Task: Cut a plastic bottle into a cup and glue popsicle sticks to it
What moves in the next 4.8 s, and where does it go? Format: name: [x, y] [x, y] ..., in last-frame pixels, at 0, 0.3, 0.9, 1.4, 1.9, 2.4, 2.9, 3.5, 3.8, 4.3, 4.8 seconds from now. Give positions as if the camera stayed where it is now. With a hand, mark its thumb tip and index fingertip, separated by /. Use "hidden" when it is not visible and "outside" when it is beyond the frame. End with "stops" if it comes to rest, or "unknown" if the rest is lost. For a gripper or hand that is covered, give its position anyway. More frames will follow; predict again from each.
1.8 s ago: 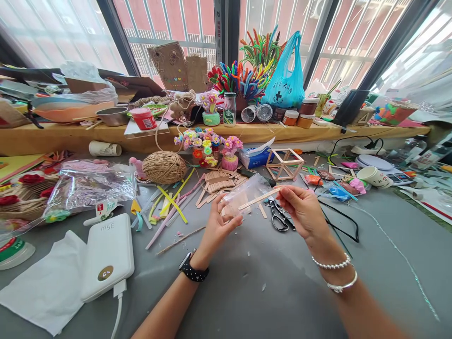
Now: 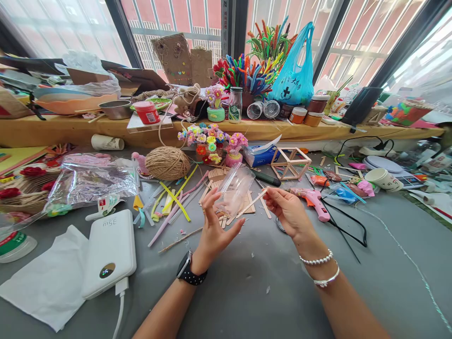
clear plastic bottle cup: [234, 191] [236, 191] [237, 192] [238, 191] [239, 193] [241, 194] stops
left hand: [242, 222]/[222, 196] [242, 223]/[225, 196] [240, 222]/[227, 198] [241, 223]/[229, 199] [242, 223]/[231, 201] [243, 223]/[236, 203] [243, 223]/[236, 205] [243, 224]/[237, 206] [243, 224]/[238, 206] [244, 225]/[241, 208] [244, 225]/[241, 209]

